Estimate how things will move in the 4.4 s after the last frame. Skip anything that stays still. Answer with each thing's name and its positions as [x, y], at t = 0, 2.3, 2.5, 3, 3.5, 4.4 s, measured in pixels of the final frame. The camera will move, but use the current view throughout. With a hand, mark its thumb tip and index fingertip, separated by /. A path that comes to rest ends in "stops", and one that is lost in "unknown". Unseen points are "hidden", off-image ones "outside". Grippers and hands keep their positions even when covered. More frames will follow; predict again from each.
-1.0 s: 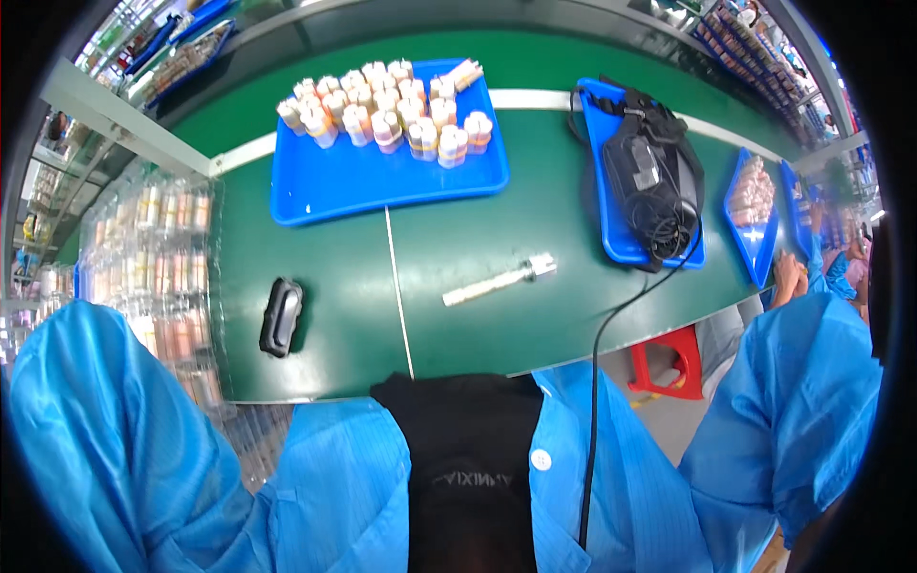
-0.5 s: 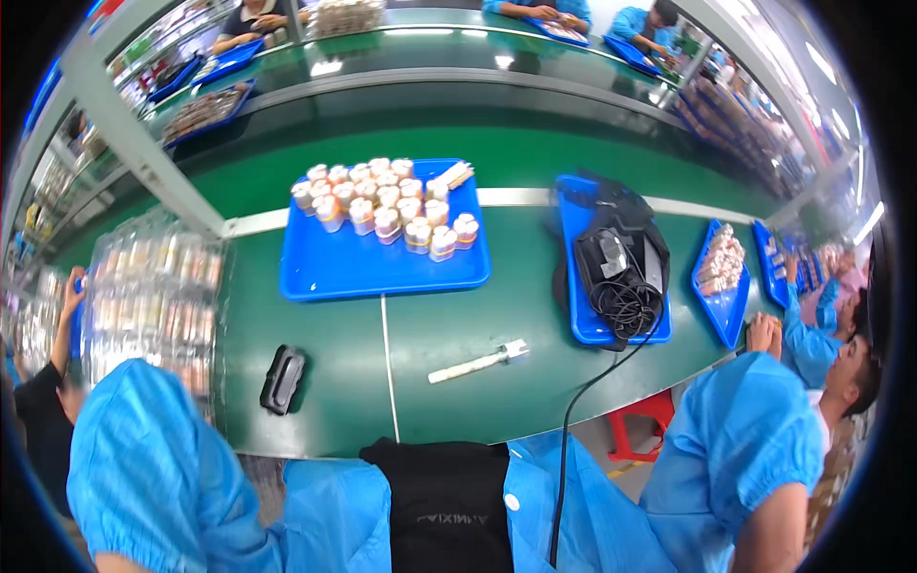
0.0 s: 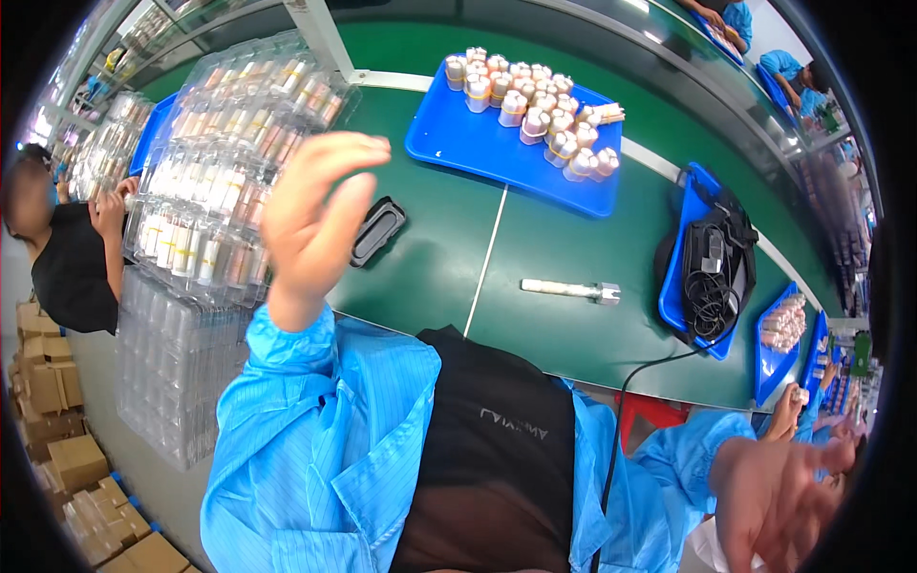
white-handled tool with metal head: [570, 289] [581, 248] [610, 244] [624, 240] [629, 216] [632, 221]
rubber-banded bundle of small tubes: [560, 149] [560, 149] [560, 149] [565, 144] [554, 185] [537, 237]
left hand: [361, 192]/[362, 157] [551, 271]/[560, 245] [554, 269]/[564, 247] [564, 153]/[565, 121] [558, 197]/[554, 163] [533, 250]/[553, 219]

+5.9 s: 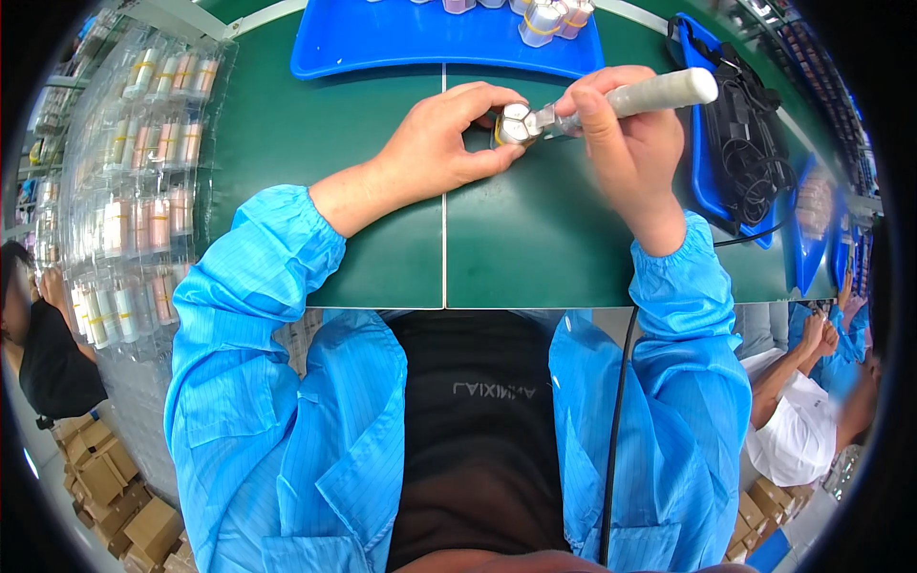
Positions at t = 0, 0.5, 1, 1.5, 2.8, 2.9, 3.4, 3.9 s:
white-handled tool with metal head: [628, 102] [618, 103] [641, 82] [624, 86] [630, 79] [625, 79] [615, 80] [662, 78]
left hand: [518, 154]/[524, 105] [515, 150]/[525, 104] [525, 152]/[511, 91] [521, 147]/[527, 100] [527, 147]/[520, 92] [524, 145]/[525, 96] [522, 143]/[526, 99] [513, 130]/[517, 84]
right hand: [565, 98]/[580, 90] [562, 99]/[578, 92] [619, 68]/[613, 68] [584, 81]/[587, 76] [614, 68]/[602, 68] [606, 73]/[596, 71] [580, 74]/[580, 75] [648, 57]/[636, 61]

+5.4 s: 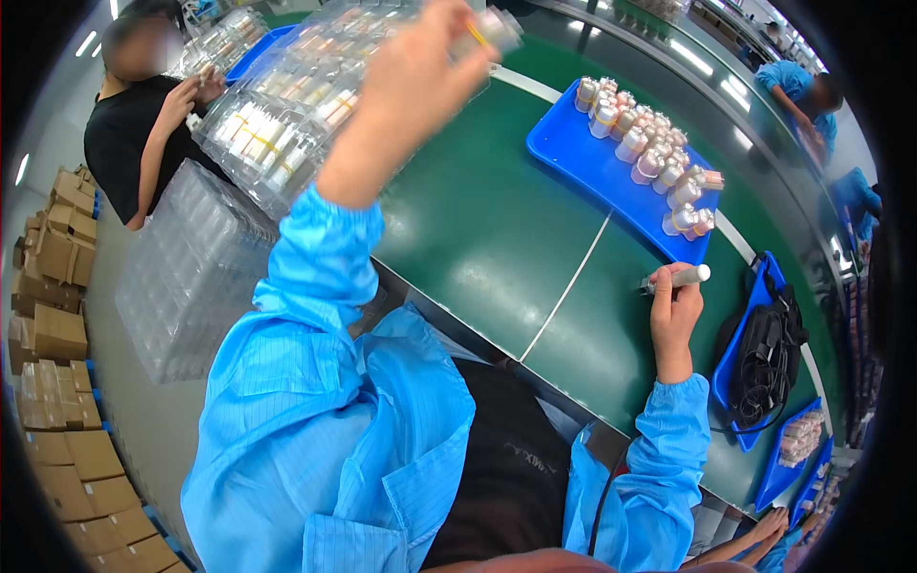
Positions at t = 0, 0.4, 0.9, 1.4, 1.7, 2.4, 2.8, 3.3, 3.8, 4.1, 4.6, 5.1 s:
white-handled tool with metal head: [676, 278] [672, 275] [675, 278] [680, 277] [678, 274] [682, 275] [680, 275] [686, 281] [676, 281] [671, 279] [743, 292] [787, 487]
rubber-banded bundle of white and pink tubes: hidden [209, 177] [209, 177] [209, 177] [209, 177] [228, 204] [553, 207] [657, 237] [651, 250] [649, 243] [747, 233] [812, 473]
left hand: [491, 61]/[469, 15] outside [439, 23]/[415, 11] [348, 134]/[365, 101] [242, 224]/[269, 193] [204, 232]/[223, 192] [524, 185]/[544, 180] [657, 216]/[659, 219] [650, 224]/[653, 234] [650, 219]/[655, 224] [639, 212]/[646, 224] [640, 215]/[646, 228]
right hand: [663, 267]/[666, 271] [659, 266]/[664, 269] [661, 268]/[664, 268] [668, 266]/[668, 271] [669, 263]/[668, 269] [671, 266]/[672, 268] [661, 255]/[663, 263] [701, 256]/[671, 249] [675, 257]/[656, 264] [673, 254]/[652, 267] [758, 268]/[727, 284] [809, 484]/[805, 468]

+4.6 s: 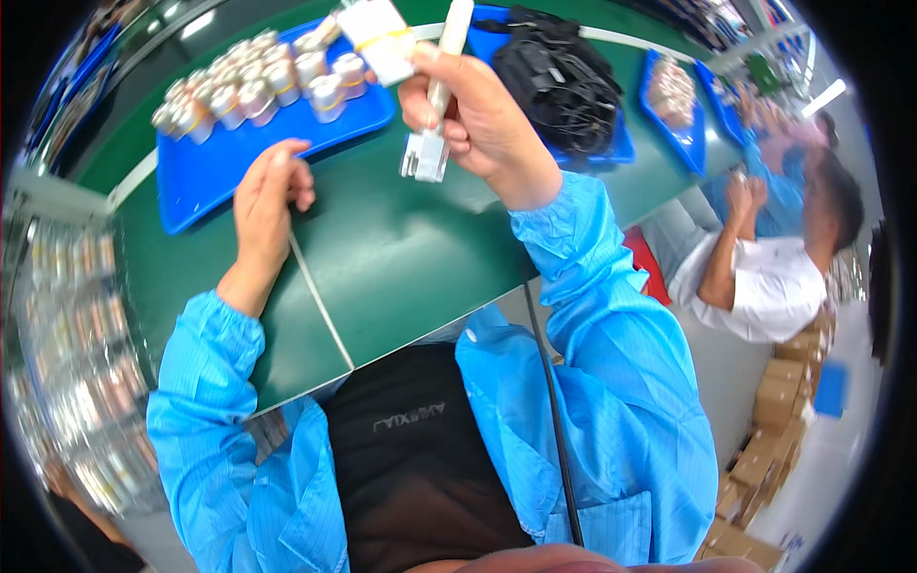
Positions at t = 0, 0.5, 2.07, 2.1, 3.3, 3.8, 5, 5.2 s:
white-handled tool with metal head: [440, 86] [713, 148] [706, 169] [702, 167] [728, 165] [467, 80] [425, 147] [428, 148]
rubber-banded bundle of white and pink tubes: [378, 37] [725, 119] [690, 148] [689, 147] hidden hidden hidden hidden
rubber-banded bundle of small tubes: [327, 97] [327, 97] [327, 97] [327, 97] [327, 97] [323, 92] [363, 196] [365, 195]
right hand: [425, 49]/[414, 101] [733, 129]/[713, 120] [699, 152]/[695, 145] [698, 152]/[693, 145] [719, 144]/[719, 144] [431, 58]/[429, 91] [397, 132]/[397, 161] [396, 134]/[402, 161]

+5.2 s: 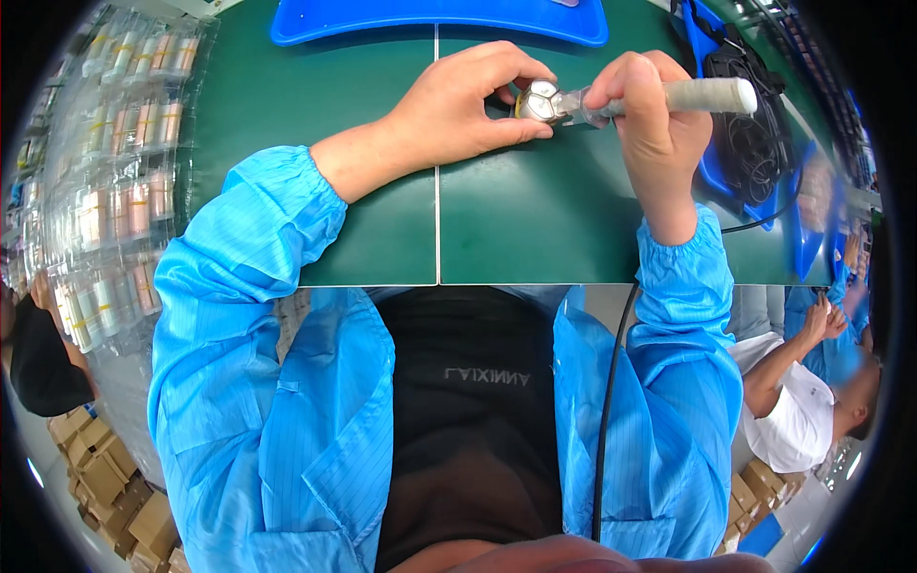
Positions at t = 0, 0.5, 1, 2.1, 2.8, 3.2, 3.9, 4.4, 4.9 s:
white-handled tool with metal head: [653, 99] [679, 92] [661, 91] [657, 89] [650, 74] [651, 80] [621, 86] [611, 86] [617, 77]
rubber-banded bundle of small tubes: [537, 103] [538, 94] [539, 96] [537, 93] [505, 43] [470, 44] [413, 27] outside [80, 233]
left hand: [539, 132]/[554, 82] [539, 127]/[544, 66] [538, 123]/[554, 73] [541, 116]/[558, 70] [486, 19]/[518, 27] [448, 12]/[520, 24] [405, 25]/outside outside [103, 241]/[64, 259]
right hand: [631, 63]/[612, 93] [677, 54]/[650, 71] [637, 55]/[616, 84] [643, 53]/[623, 78] [632, 40]/[612, 67] [634, 46]/[615, 75] [599, 57]/[600, 86] [583, 60]/[593, 88] [590, 51]/[592, 79]

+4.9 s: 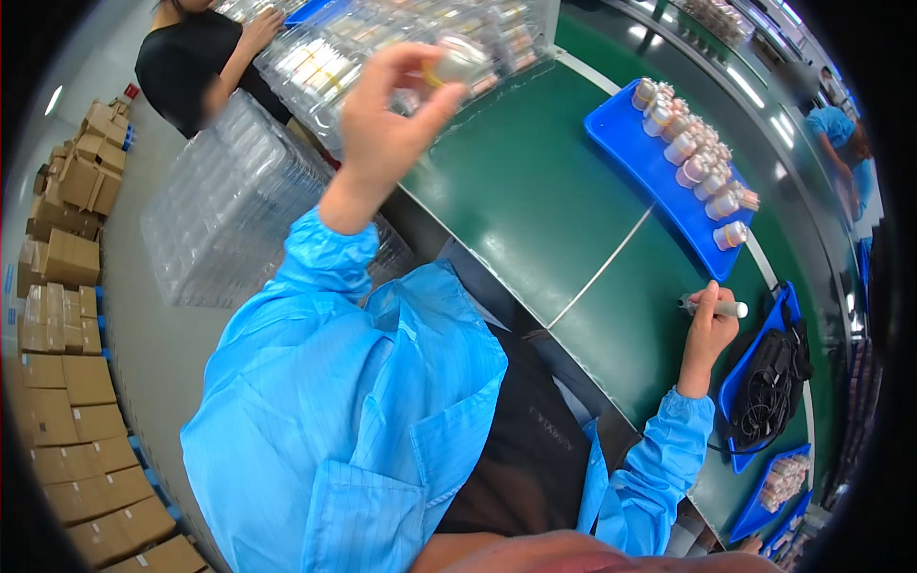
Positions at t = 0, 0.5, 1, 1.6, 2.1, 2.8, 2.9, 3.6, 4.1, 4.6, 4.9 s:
white-handled tool with metal head: [714, 307] [714, 309] [711, 310] [712, 313] [749, 329] [736, 326] [735, 325] [751, 334] [741, 324] [737, 322] [748, 322]
rubber-banded bundle of small tubes: [454, 64] [380, 11] hidden hidden hidden hidden hidden hidden hidden hidden hidden
banded bundle of mauve tubes: [693, 170] [693, 170] [693, 170] [698, 171] [680, 292] [680, 292] [680, 293] [680, 290] stops
left hand: [460, 90]/[432, 54] [399, 25]/[378, 14] [590, 150]/[588, 143] [695, 185]/[705, 158] [669, 308]/[696, 287] [669, 311]/[695, 287] [669, 312]/[696, 287] [674, 310]/[701, 282] [670, 301]/[696, 288] [674, 305]/[698, 289] [678, 307]/[705, 279]
right hand: [712, 282]/[700, 299] [712, 286]/[702, 300] [703, 284]/[698, 301] [704, 285]/[701, 303] [761, 310]/[743, 311] [740, 302]/[719, 310] [739, 303]/[717, 310] [765, 317]/[749, 317] [748, 302]/[733, 317] [741, 298]/[724, 306] [760, 300]/[747, 312]

